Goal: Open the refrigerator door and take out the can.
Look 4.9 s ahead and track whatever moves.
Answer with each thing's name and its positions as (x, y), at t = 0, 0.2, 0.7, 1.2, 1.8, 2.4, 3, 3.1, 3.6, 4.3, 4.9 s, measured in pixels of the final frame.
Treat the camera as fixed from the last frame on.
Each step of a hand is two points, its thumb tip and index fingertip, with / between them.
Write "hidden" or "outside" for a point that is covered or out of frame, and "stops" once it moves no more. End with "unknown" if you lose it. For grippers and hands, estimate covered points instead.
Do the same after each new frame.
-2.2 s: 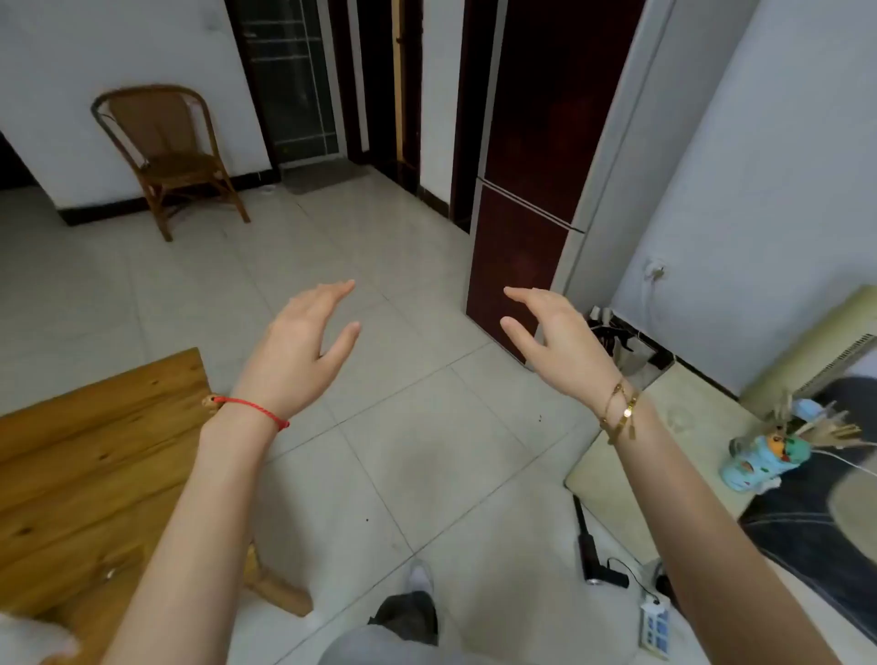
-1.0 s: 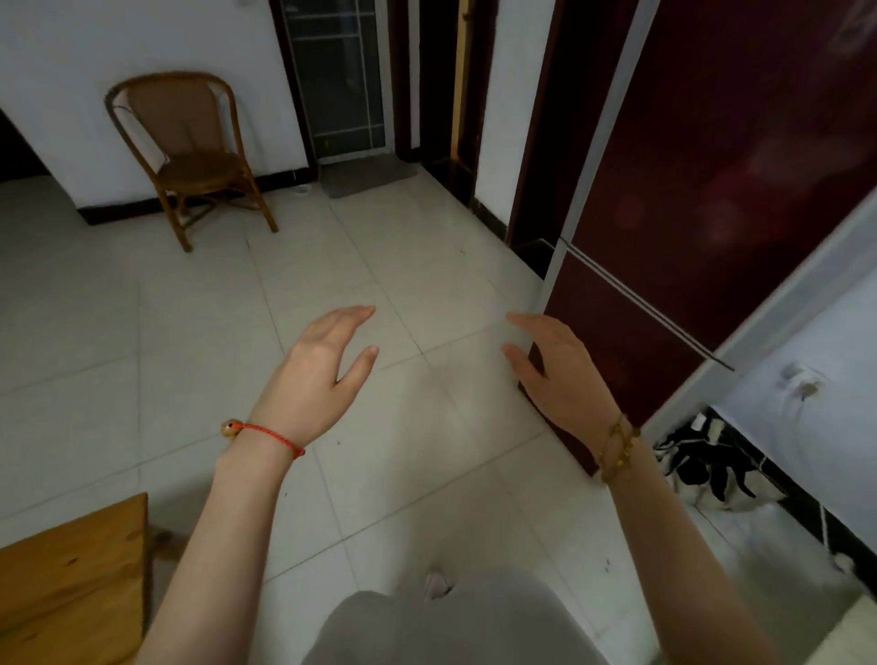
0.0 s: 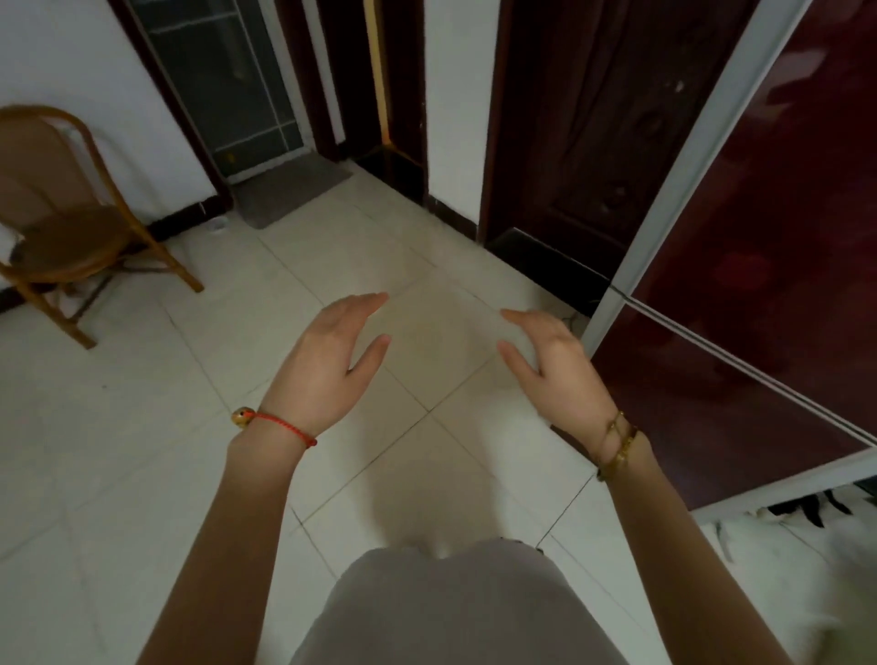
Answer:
dark red upper refrigerator door: (781, 219) (781, 219) (781, 219) (781, 219) (781, 219) outside outside outside outside outside outside
left hand: (383, 338)/(384, 297) (400, 282)/(406, 246) (474, 204)/(488, 177) (528, 168)/(549, 145) (674, 81)/(697, 54) (719, 75)/(737, 62) (679, 110)/(707, 98) (677, 122)/(708, 112) (707, 142)/(760, 102) (757, 251)/(856, 208) outside
right hand: (501, 344)/(504, 314) (498, 306)/(505, 285) (541, 248)/(554, 241) (586, 210)/(606, 203) (638, 164)/(685, 141) (660, 151)/(711, 130) (652, 168)/(722, 156) (657, 182)/(731, 170) (679, 258)/(753, 244) (798, 438)/outside outside

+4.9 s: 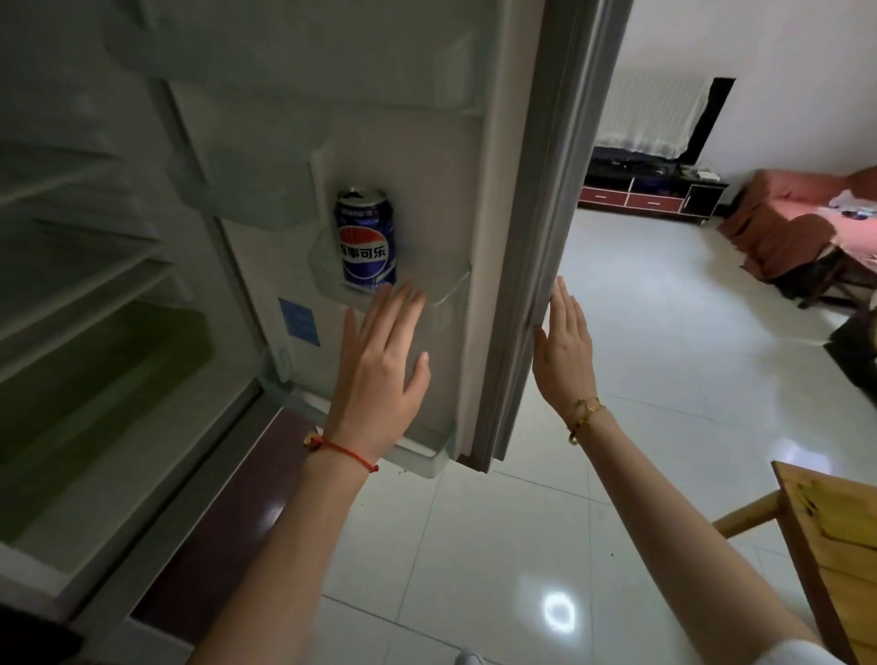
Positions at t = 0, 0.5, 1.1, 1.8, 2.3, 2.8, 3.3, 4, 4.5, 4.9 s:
dark red upper refrigerator door: (384, 213) (370, 187) (371, 175) (370, 170) (365, 168) (388, 183) (427, 226) (277, 322) (43, 308) outside
blue Pepsi can: (366, 241) (366, 241) (366, 241) (425, 189) (427, 165) (442, 225) (465, 376) outside outside outside
left hand: (421, 351)/(416, 293) (479, 294)/(474, 241) (463, 232)/(452, 191) (447, 188)/(407, 179) (453, 164)/(411, 140) (477, 223)/(415, 192) (506, 379)/(431, 334) outside/(87, 660) outside outside
right hand: (545, 328)/(555, 286) (543, 260)/(544, 229) (541, 217)/(523, 228) (551, 200)/(529, 206) (555, 207)/(534, 217) (555, 236)/(534, 259) (541, 323)/(524, 326) (299, 497)/(299, 395) outside outside

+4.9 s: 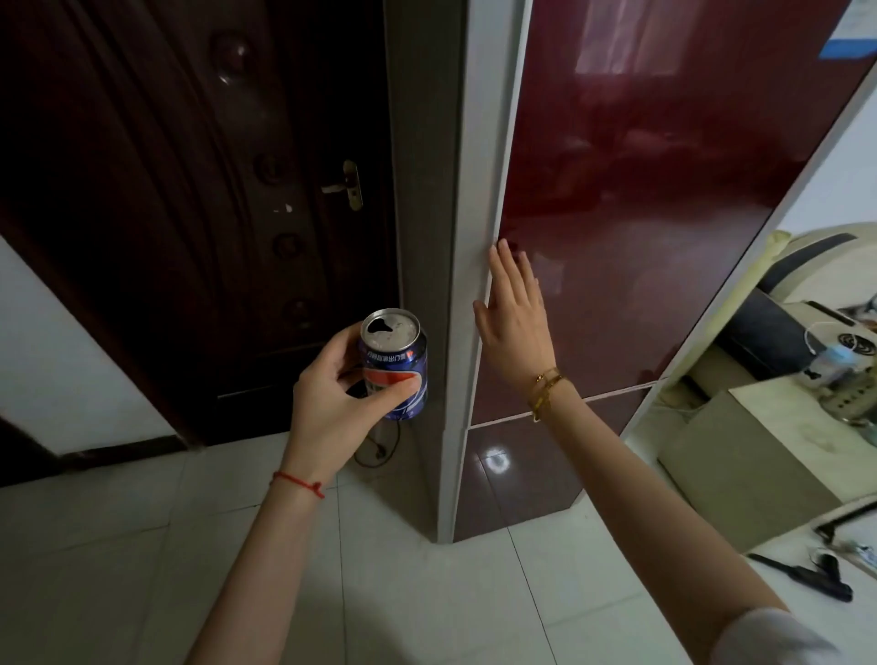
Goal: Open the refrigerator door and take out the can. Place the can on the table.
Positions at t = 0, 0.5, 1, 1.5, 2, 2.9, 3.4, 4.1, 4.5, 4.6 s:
dark red upper refrigerator door: (644, 192) (629, 207) stops
blue Pepsi can: (393, 365) (408, 344) (506, 384) (583, 460) outside hidden hidden hidden hidden hidden
left hand: (415, 388)/(383, 323) (427, 367)/(400, 309) (524, 413)/(498, 351) (583, 498)/(594, 427) outside unknown
right hand: (482, 301)/(499, 250) (492, 309)/(493, 280) (544, 413)/(514, 420) (620, 512)/(579, 500) outside unknown

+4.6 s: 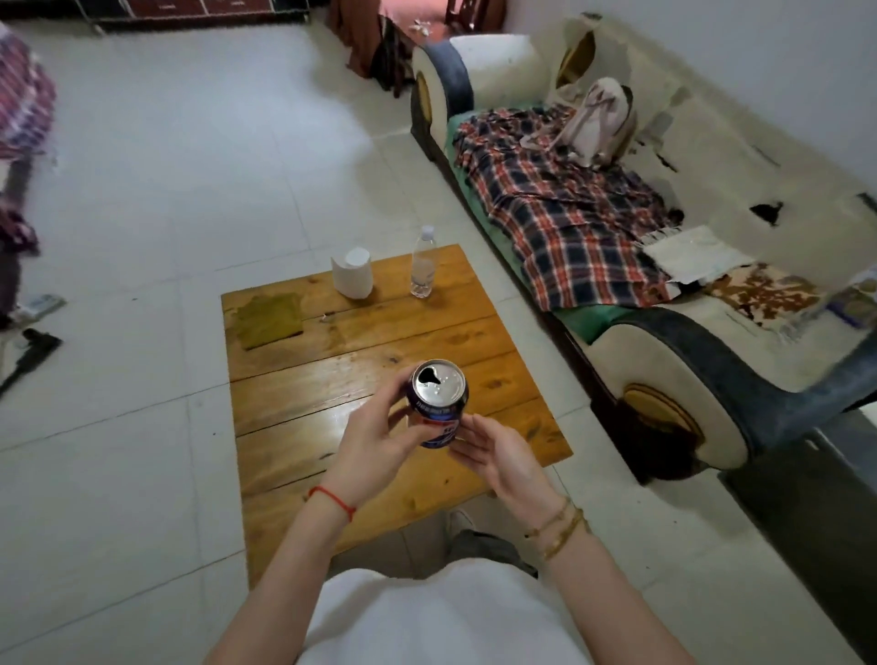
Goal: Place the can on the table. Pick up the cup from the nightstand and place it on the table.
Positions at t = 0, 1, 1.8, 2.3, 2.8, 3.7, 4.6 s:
blue Pepsi can: (437, 402) (458, 355) (445, 381) (447, 380) (447, 380) (447, 380) hidden
left hand: (438, 427)/(430, 368) (465, 369)/(443, 338) (450, 392)/(430, 369) (422, 389)/(403, 368) (365, 441)/(339, 419) outside outside
right hand: (471, 417)/(446, 417) (474, 357)/(466, 338) (463, 386)/(453, 365) (472, 360)/(467, 338) (432, 370)/(416, 348) outside outside

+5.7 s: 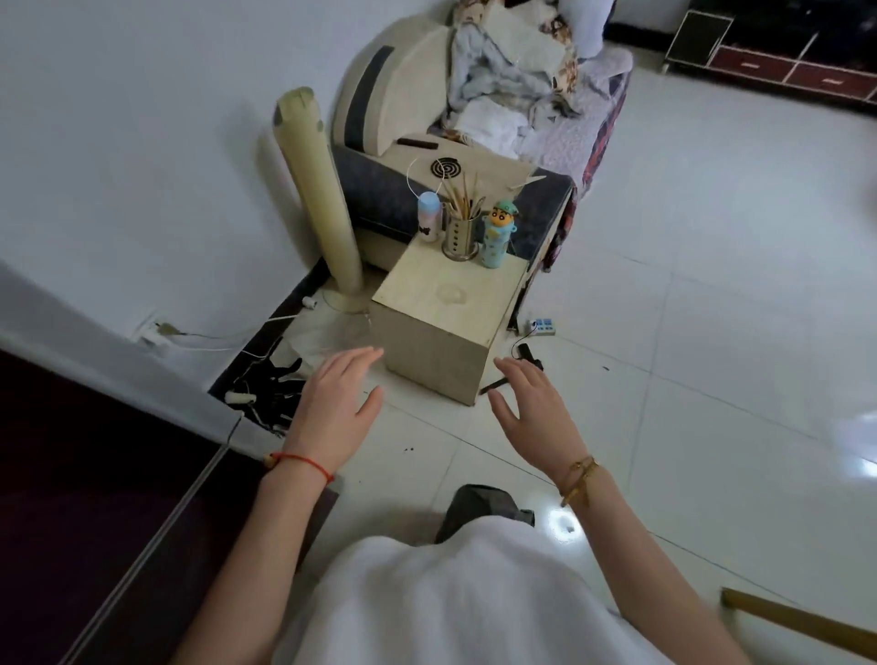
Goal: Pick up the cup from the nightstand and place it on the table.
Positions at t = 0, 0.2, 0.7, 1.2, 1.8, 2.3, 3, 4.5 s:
clear plastic cup: (451, 292) (451, 292) (451, 292) (451, 292) (462, 293) (466, 275) (495, 228) outside
left hand: (377, 385)/(379, 349) (389, 338)/(390, 308) (421, 227)/(420, 206) (438, 239)/(436, 221) (458, 295)/(457, 271) (468, 270)/(464, 253) (495, 217)/(496, 203) outside
right hand: (492, 392)/(499, 362) (487, 353)/(495, 331) (511, 237)/(514, 228) (513, 249)/(510, 250) (482, 291)/(478, 293) (481, 268)/(475, 275) (507, 232)/(497, 237) outside

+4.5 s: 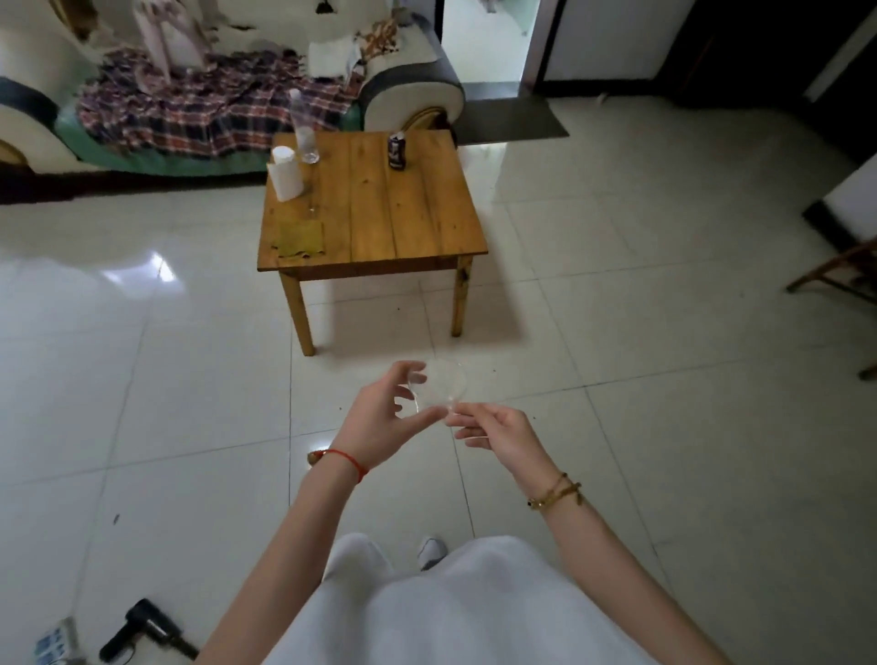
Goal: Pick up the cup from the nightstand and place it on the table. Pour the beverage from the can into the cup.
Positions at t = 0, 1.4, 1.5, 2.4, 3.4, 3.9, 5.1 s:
blue Pepsi can: (396, 151) (396, 151) (396, 151) (396, 151) (396, 151) (396, 151) (404, 54)
clear plastic cup: (433, 388) (584, 152) (583, 143) (534, 82) (445, 84) (428, 97) (417, 73)
left hand: (444, 409)/(425, 366) (603, 132)/(583, 134) (604, 124)/(583, 126) (553, 70)/(533, 67) (462, 63)/(441, 69) (439, 84)/(420, 94) (431, 62)/(409, 70)
right hand: (467, 404)/(451, 411) (600, 166)/(586, 171) (600, 156)/(587, 161) (550, 81)/(541, 91) (454, 79)/(453, 89) (421, 106)/(413, 109) (422, 45)/(399, 36)

